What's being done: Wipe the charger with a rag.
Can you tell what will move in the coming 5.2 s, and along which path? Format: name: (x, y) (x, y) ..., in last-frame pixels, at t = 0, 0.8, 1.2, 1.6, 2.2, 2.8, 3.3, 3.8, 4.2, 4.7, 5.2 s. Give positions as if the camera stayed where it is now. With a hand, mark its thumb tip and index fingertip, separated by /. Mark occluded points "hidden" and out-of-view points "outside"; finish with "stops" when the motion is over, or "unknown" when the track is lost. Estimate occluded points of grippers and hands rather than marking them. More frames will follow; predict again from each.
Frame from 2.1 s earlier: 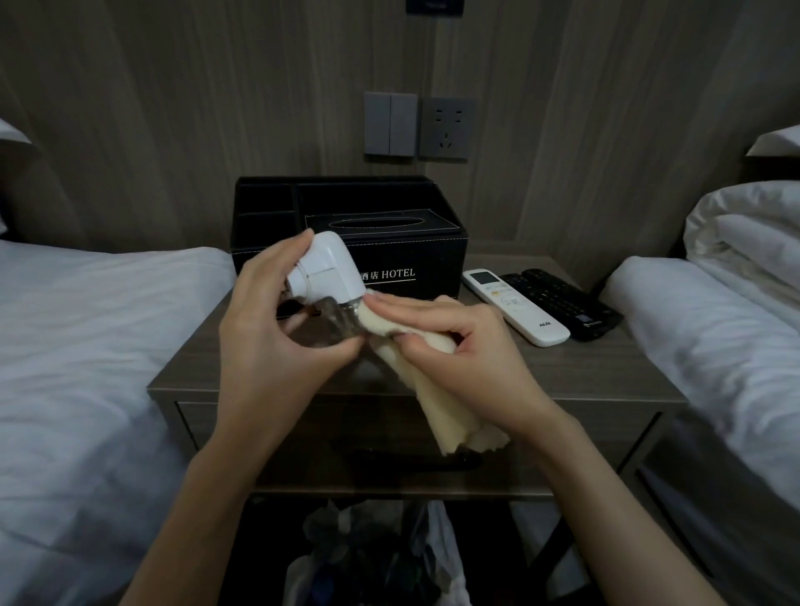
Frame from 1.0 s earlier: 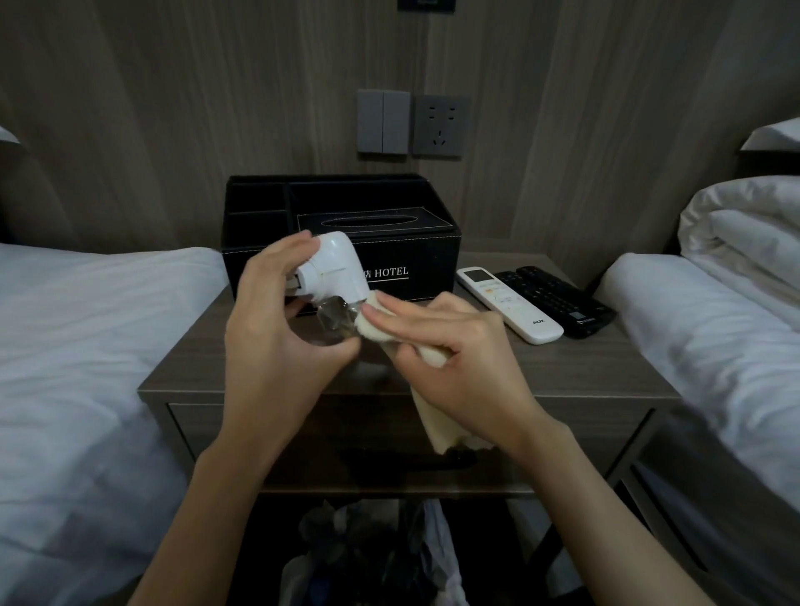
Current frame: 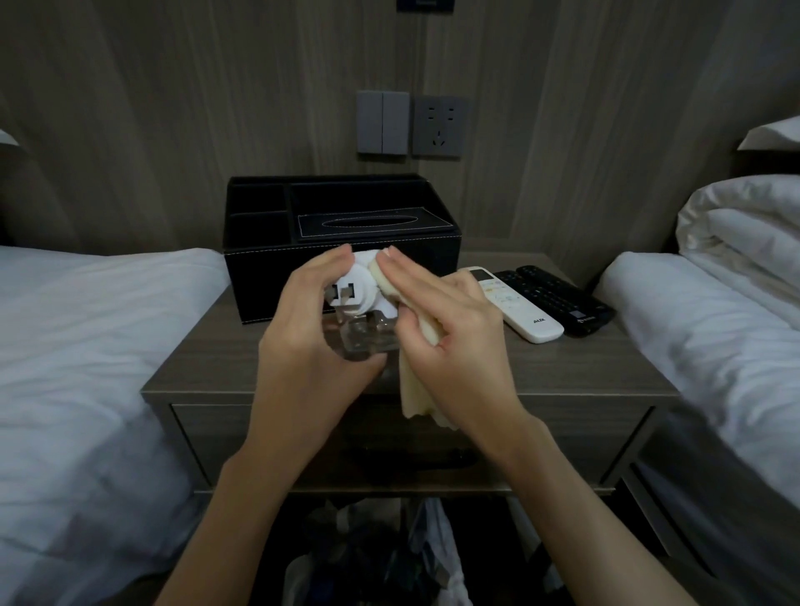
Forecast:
white plug-in charger with clear bottle: (362, 304) (367, 303) (366, 306) (344, 291) (329, 286) (356, 307) (391, 320) (381, 319) (373, 305) (330, 284) (325, 281)
cream polka-dot rag: (414, 344) (420, 334) (419, 351) (419, 361) (404, 363) (415, 279) (461, 337) (451, 345) (460, 350) (433, 334) (392, 327)
left hand: (393, 339)/(348, 261) (392, 342)/(366, 255) (399, 340)/(348, 256) (383, 327)/(332, 246) (370, 325)/(330, 239) (370, 335)/(341, 249) (378, 351)/(384, 261) (377, 348)/(378, 260) (390, 334)/(346, 246) (352, 321)/(302, 231) (359, 327)/(297, 221)
right hand: (404, 308)/(385, 253) (417, 287)/(398, 238) (405, 303)/(383, 249) (393, 319)/(373, 271) (381, 335)/(349, 309) (407, 312)/(382, 299) (456, 285)/(429, 264) (436, 297)/(402, 286) (450, 285)/(415, 258) (436, 284)/(407, 253) (395, 331)/(376, 295)

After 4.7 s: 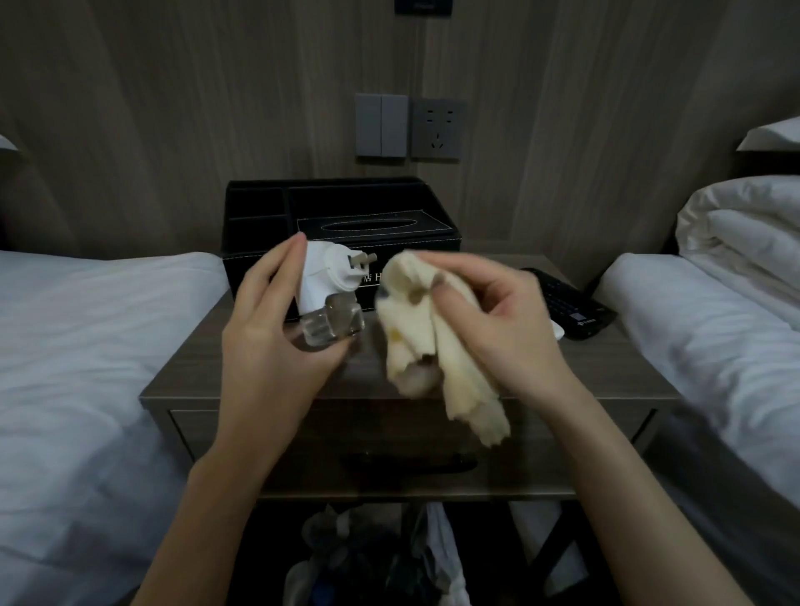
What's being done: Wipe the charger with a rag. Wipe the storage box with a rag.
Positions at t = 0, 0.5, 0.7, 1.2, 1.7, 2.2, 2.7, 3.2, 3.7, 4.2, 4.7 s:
white plug-in charger with clear bottle: (329, 289) (323, 286) (355, 292) (513, 256) (515, 225) (491, 239) (490, 236) (482, 228) stops
cream polka-dot rag: (432, 340) (391, 332) (411, 356) (411, 356) (457, 323) (441, 317) (439, 321) (381, 317) (362, 276) (365, 308) (368, 347)
black leather hotel storage box: (340, 232) (340, 232) (340, 232) (340, 232) (340, 232) (340, 232) (340, 232) (340, 232) (340, 232) (319, 243) (302, 278)
left hand: (351, 325)/(301, 236) (358, 332)/(295, 226) (390, 336)/(325, 231) (437, 341)/(428, 280) (454, 335)/(454, 313) (444, 327)/(448, 302) (434, 333)/(437, 289) (283, 274)/(261, 225) (258, 280)/(242, 231) (266, 276)/(248, 261) (228, 283)/(217, 304)
right hand: (436, 288)/(406, 258) (395, 335)/(376, 299) (369, 318)/(387, 237) (492, 270)/(525, 211) (502, 232)/(526, 195) (485, 254)/(501, 217) (485, 234)/(490, 199) (379, 347)/(385, 316) (363, 257)/(354, 204) (338, 289)/(344, 251) (338, 318)/(330, 278)

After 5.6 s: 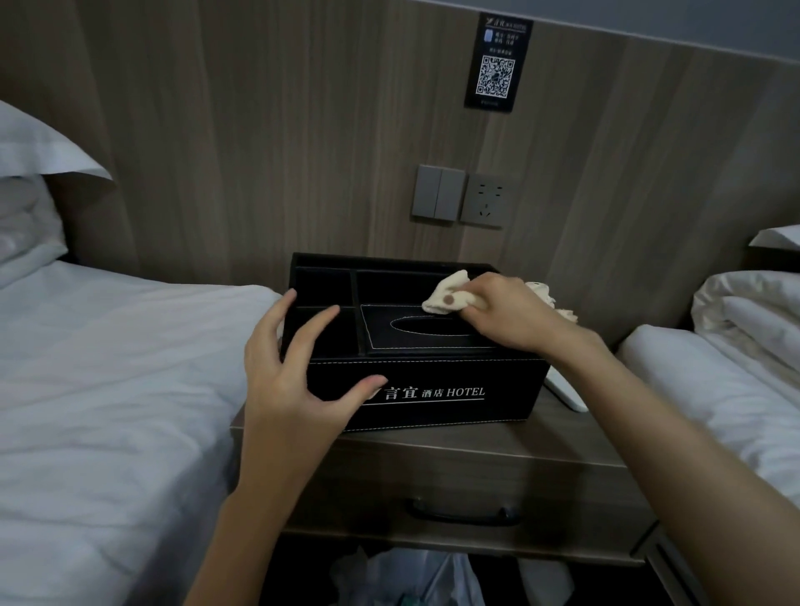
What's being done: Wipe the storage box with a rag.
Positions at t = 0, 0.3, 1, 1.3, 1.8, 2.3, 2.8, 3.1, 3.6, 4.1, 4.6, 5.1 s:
cream polka-dot rag: (460, 295) (412, 295) (427, 329) (474, 277) (387, 294) (431, 296) (479, 310) (507, 330) (543, 312) (487, 305) (503, 322) (454, 334)
left hand: (379, 373)/(334, 313) (379, 374)/(331, 306) (382, 375)/(326, 309) (379, 376)/(332, 309) (376, 373)/(331, 311) (371, 375)/(335, 328) (372, 375)/(340, 331) (378, 377)/(343, 329) (377, 378)/(345, 329) (376, 380)/(346, 335) (374, 379)/(344, 335) (377, 376)/(345, 327)
right hand: (460, 305)/(460, 309) (399, 301)/(384, 296) (411, 363)/(374, 356) (505, 287)/(466, 272) (415, 314)/(369, 302) (471, 315)/(414, 302) (500, 326)/(471, 322) (537, 358)/(511, 345) (545, 289)/(548, 271) (494, 295)/(470, 294) (515, 320)/(491, 305) (461, 344)/(429, 317)

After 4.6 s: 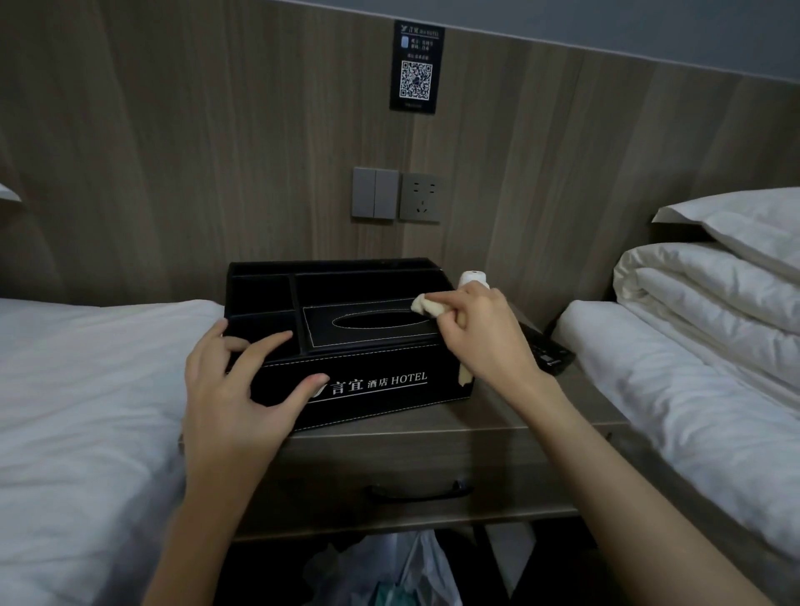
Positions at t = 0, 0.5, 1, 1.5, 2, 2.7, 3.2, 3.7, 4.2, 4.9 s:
cream polka-dot rag: (438, 310) (391, 326) (431, 314) (335, 348) (238, 245) (254, 265) (417, 262) (414, 278) (291, 281) (254, 260)
left hand: (318, 376)/(286, 338) (319, 372)/(285, 330) (308, 377)/(269, 320) (297, 374)/(235, 309) (291, 377)/(229, 309) (293, 380)/(254, 336) (292, 380)/(252, 318) (293, 375)/(229, 300) (292, 384)/(222, 311) (277, 388)/(236, 320)
right hand: (447, 307)/(425, 295) (397, 334)/(366, 312) (433, 321)/(420, 272) (341, 366)/(311, 320) (258, 263)/(231, 224) (273, 270)/(238, 249) (429, 287)/(404, 254) (421, 287)/(403, 259) (308, 302)/(271, 278) (277, 279)/(235, 256)

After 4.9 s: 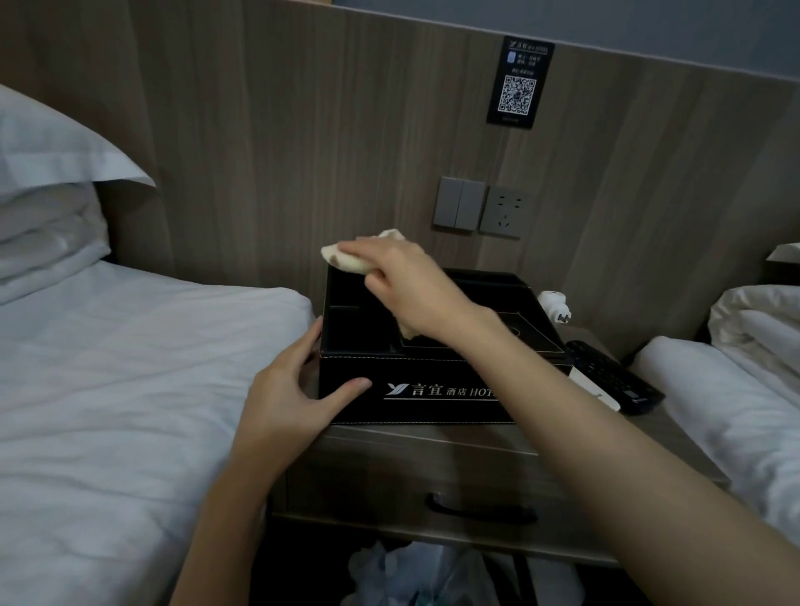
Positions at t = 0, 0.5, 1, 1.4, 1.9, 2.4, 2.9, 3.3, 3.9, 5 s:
cream polka-dot rag: (356, 257) (334, 326) (426, 350) (540, 357) (542, 348) (544, 354) (518, 388) (581, 362) (498, 399) (467, 396)
left hand: (368, 381)/(333, 312) (372, 382)/(344, 341) (369, 387)/(323, 307) (374, 379)/(343, 302) (369, 362)/(373, 327) (479, 352)/(469, 321) (475, 344)/(474, 315) (469, 342)/(476, 318) (378, 361)/(375, 315) (364, 361)/(350, 310)
right hand: (376, 278)/(340, 252) (358, 351)/(320, 331) (448, 387)/(408, 358) (553, 400)/(524, 360) (547, 385)/(532, 343) (550, 389)/(536, 353) (525, 414)/(503, 391) (598, 388)/(582, 355) (506, 413)/(487, 400) (483, 410)/(456, 393)

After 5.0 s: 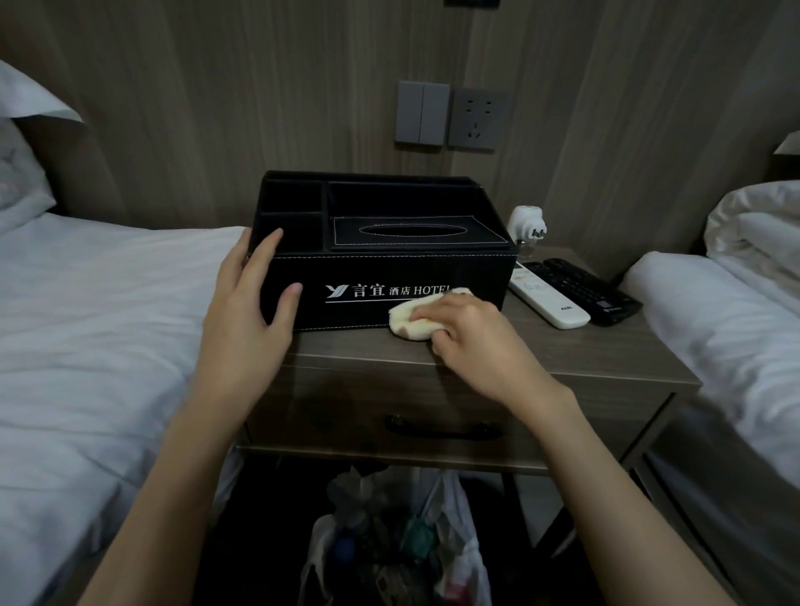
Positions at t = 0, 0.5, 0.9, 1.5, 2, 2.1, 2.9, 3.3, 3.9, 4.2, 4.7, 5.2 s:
cream polka-dot rag: (419, 315) (453, 260) (428, 320) (399, 276) (393, 325) (389, 338) (354, 304) (344, 346) (302, 283) (309, 323) (271, 257) (291, 317)
left hand: (295, 281)/(274, 225) (297, 278)/(285, 236) (296, 278)/(286, 239) (278, 272)/(286, 243) (276, 268)/(289, 242) (275, 268)/(290, 243) (240, 284)/(279, 242) (248, 290)/(272, 236) (224, 299)/(261, 240) (224, 305)/(260, 240) (221, 315)/(251, 248) (222, 314)/(244, 241)
right hand: (436, 328)/(408, 313) (461, 294)/(447, 253) (445, 328)/(418, 321) (405, 310)/(391, 280) (409, 328)/(392, 323) (405, 328)/(391, 330) (358, 326)/(345, 308) (360, 338)/(340, 336) (321, 312)/(286, 269) (316, 340)/(285, 323) (289, 293)/(255, 242) (300, 340)/(260, 317)

